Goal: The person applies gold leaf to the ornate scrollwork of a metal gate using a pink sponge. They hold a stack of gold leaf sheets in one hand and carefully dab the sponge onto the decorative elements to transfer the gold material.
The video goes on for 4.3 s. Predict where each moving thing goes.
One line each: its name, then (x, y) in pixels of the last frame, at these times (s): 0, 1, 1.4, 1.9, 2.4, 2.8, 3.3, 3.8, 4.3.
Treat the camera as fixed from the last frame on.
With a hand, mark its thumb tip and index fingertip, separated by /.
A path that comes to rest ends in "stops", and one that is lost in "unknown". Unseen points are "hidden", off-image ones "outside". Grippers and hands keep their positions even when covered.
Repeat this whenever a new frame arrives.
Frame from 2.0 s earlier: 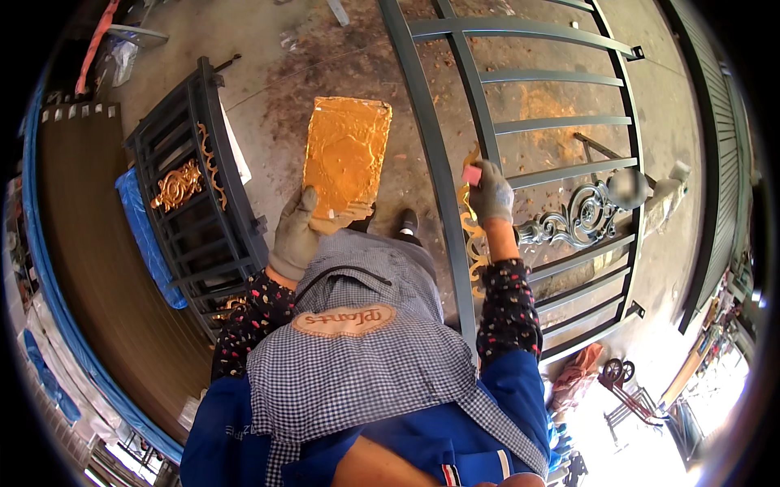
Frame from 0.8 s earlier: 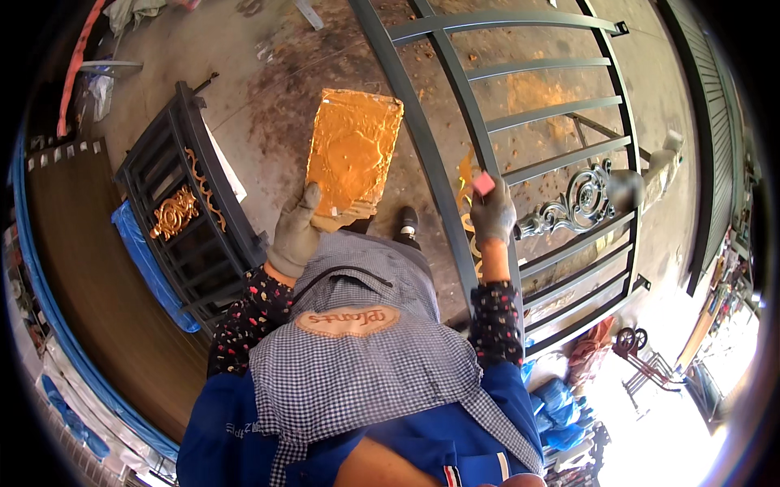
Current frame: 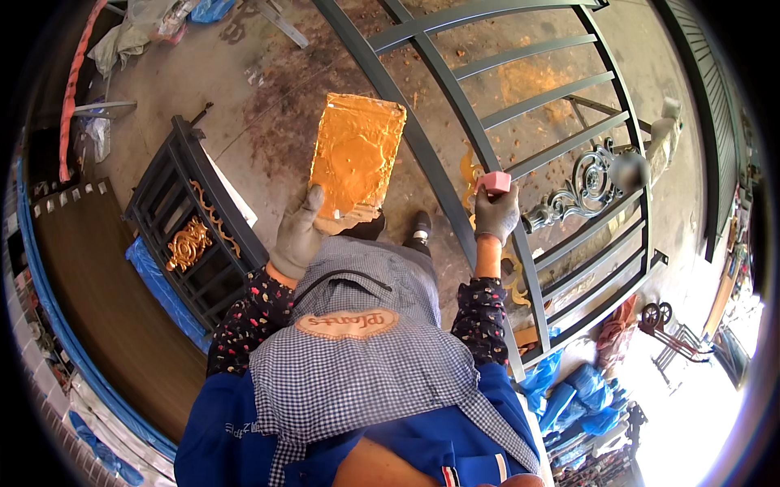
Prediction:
gold-coated cardboard pad: (356, 161) (395, 163) (459, 190) (483, 209) (463, 205) (440, 183) (437, 175) (433, 170) (430, 179)
pink sponge: (495, 183) (499, 225) (486, 246) (480, 249) (479, 262) (508, 257) (498, 237) (510, 252) (501, 239)
left hand: (317, 187)/(341, 170) (349, 187)/(369, 176) (415, 201)/(435, 197) (443, 217)/(458, 217) (427, 212)/(439, 215) (410, 191)/(424, 190) (408, 180)/(420, 182) (401, 178)/(413, 176) (397, 190)/(409, 186)
right hand: (480, 184)/(498, 183) (490, 230)/(497, 212) (477, 247)/(498, 231) (468, 252)/(492, 240) (465, 264)/(488, 252) (499, 247)/(511, 255) (491, 230)/(505, 237) (502, 239)/(513, 252) (490, 234)/(506, 235)

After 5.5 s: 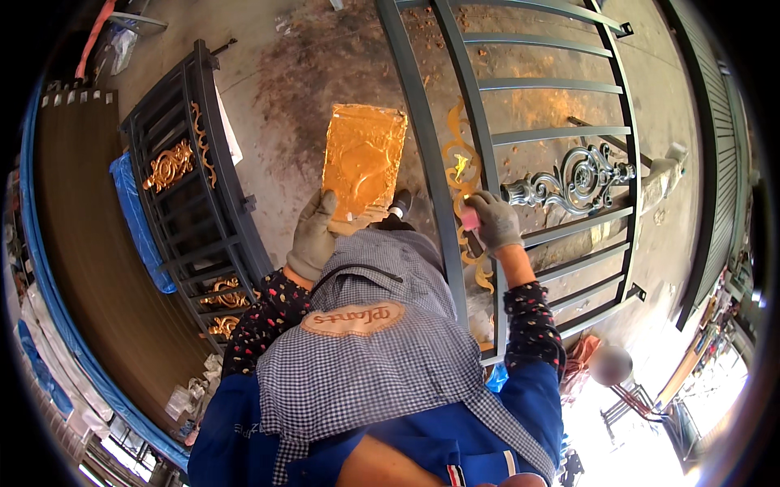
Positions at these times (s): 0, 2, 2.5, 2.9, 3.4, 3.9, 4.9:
gold-coated cardboard pad: (362, 166) (434, 134) (455, 151) (443, 143) (416, 131) (414, 137) (409, 152)
pink sponge: (469, 218) (488, 229) (419, 177) (452, 213) (480, 207) (460, 228) (462, 241)
left hand: (328, 195)/(348, 181) (390, 135)/(406, 138) (408, 143)/(419, 155) (400, 134)/(414, 148) (379, 128)/(397, 136) (379, 140)/(398, 146) (371, 163)/(391, 159)
right hand: (478, 220)/(470, 205) (473, 224)/(491, 223) (410, 178)/(437, 169) (435, 205)/(459, 203) (468, 204)/(486, 206) (466, 230)/(465, 215) (470, 243)/(467, 227)

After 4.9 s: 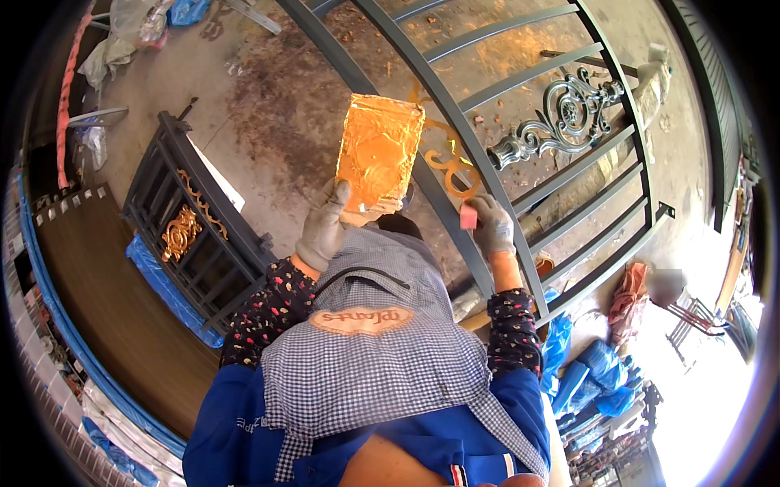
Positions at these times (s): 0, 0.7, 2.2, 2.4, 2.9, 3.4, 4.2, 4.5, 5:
gold-coated cardboard pad: (378, 156) (376, 160) (468, 100) (471, 98) (474, 103) (472, 106) (471, 108) (470, 123) (465, 151)
pink sponge: (468, 217) (476, 238) (478, 214) (473, 207) (485, 223) (485, 227) (486, 237) (483, 239) (466, 245)
left hand: (343, 182)/(365, 167) (344, 187)/(365, 171) (434, 80)/(441, 93) (435, 77)/(442, 88) (440, 77)/(448, 88) (439, 81)/(448, 89) (436, 85)/(444, 95) (435, 105)/(441, 113) (429, 153)/(439, 154)
right hand: (477, 216)/(469, 202) (483, 234)/(473, 222) (471, 205)/(482, 216) (466, 201)/(479, 212) (478, 213)/(484, 229) (477, 214)/(484, 231) (479, 236)/(493, 241) (479, 244)/(493, 237) (475, 250)/(478, 235)

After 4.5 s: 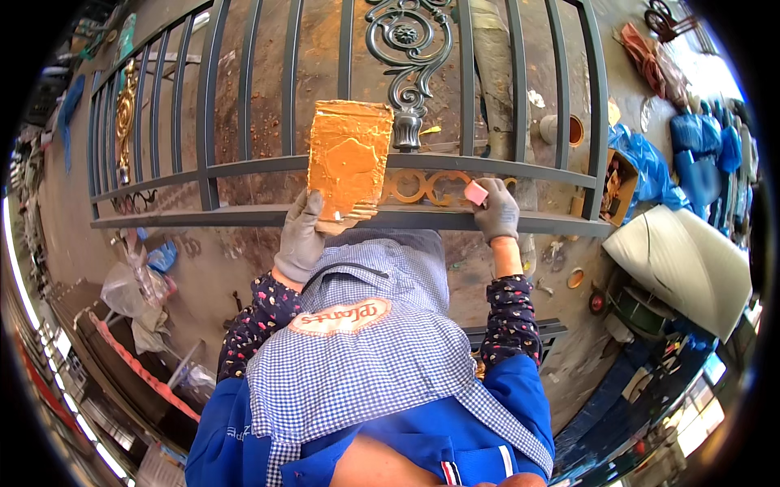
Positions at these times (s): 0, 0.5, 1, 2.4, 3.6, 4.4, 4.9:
gold-coated cardboard pad: (349, 164) (363, 192) (352, 216) (443, 183) (374, 212) (377, 204) (380, 201)
pink sponge: (475, 192) (469, 210) (475, 209) (479, 227) (501, 199) (529, 188) (522, 183)
left hand: (312, 195)/(329, 181) (340, 232)/(356, 210) (338, 257)/(351, 230) (418, 227)/(430, 209) (358, 248)/(370, 223) (358, 242)/(372, 219) (359, 239)/(372, 216)
right hand: (478, 199)/(480, 183) (481, 205)/(469, 194) (479, 203)/(468, 196) (476, 237)/(479, 216) (503, 205)/(501, 187) (515, 195)/(528, 183) (510, 188)/(526, 184)

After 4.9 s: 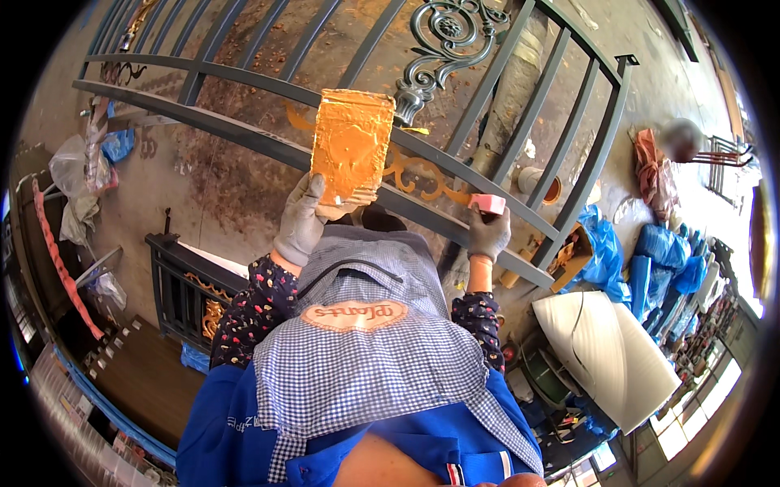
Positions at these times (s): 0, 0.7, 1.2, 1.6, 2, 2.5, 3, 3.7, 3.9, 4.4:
gold-coated cardboard pad: (351, 151) (345, 149) (344, 148) (355, 154) (392, 145) (368, 143) (354, 139) (346, 124) (345, 124) (362, 128)
pink sponge: (487, 203) (480, 202) (470, 201) (452, 209) (385, 201) (359, 197) (348, 195) (340, 180) (339, 180) (351, 187)
left hand: (315, 176)/(336, 165) (311, 176)/(332, 164) (310, 176)/(333, 164) (327, 181)/(346, 168) (354, 177)/(377, 169) (345, 180)/(362, 174) (342, 186)/(349, 175) (321, 162)/(338, 154) (320, 166)/(337, 153) (339, 170)/(348, 163)
right hand: (475, 203)/(491, 206) (466, 202)/(482, 205) (460, 205)/(475, 200) (447, 212)/(461, 193) (397, 213)/(387, 189) (486, 182)/(487, 167) (494, 174)/(510, 145) (494, 174)/(501, 149) (513, 177)/(525, 155) (490, 290)/(485, 274)

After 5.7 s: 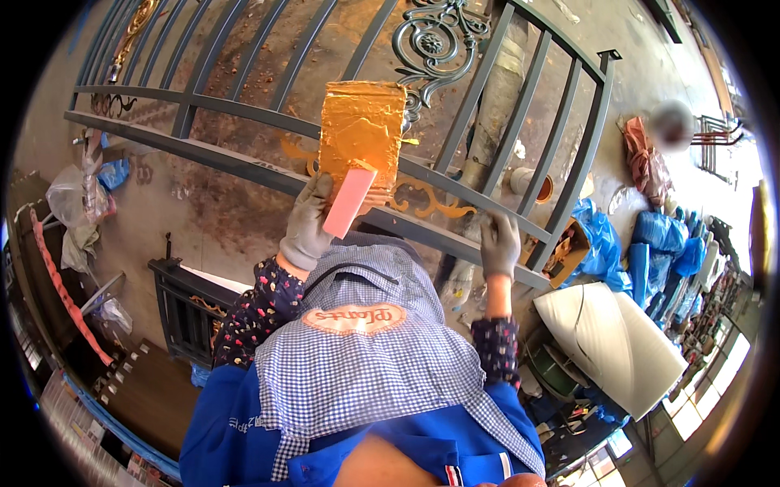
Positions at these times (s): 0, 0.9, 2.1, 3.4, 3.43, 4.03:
gold-coated cardboard pad: (361, 144) (325, 144) (344, 143) (366, 131) (366, 133) (389, 156)
pink sponge: (350, 201) (328, 201) (342, 201) (362, 189) (364, 191) (419, 207)
left hand: (327, 184)/(342, 172) (302, 196)/(312, 173) (320, 186)/(337, 175) (341, 175)/(347, 171) (343, 175)/(348, 174) (356, 187)/(380, 174)
right hand: (484, 225)/(491, 216) (479, 155)/(485, 150) (479, 182)/(479, 170) (420, 217)/(412, 197) (402, 230)/(389, 211) (415, 227)/(435, 187)

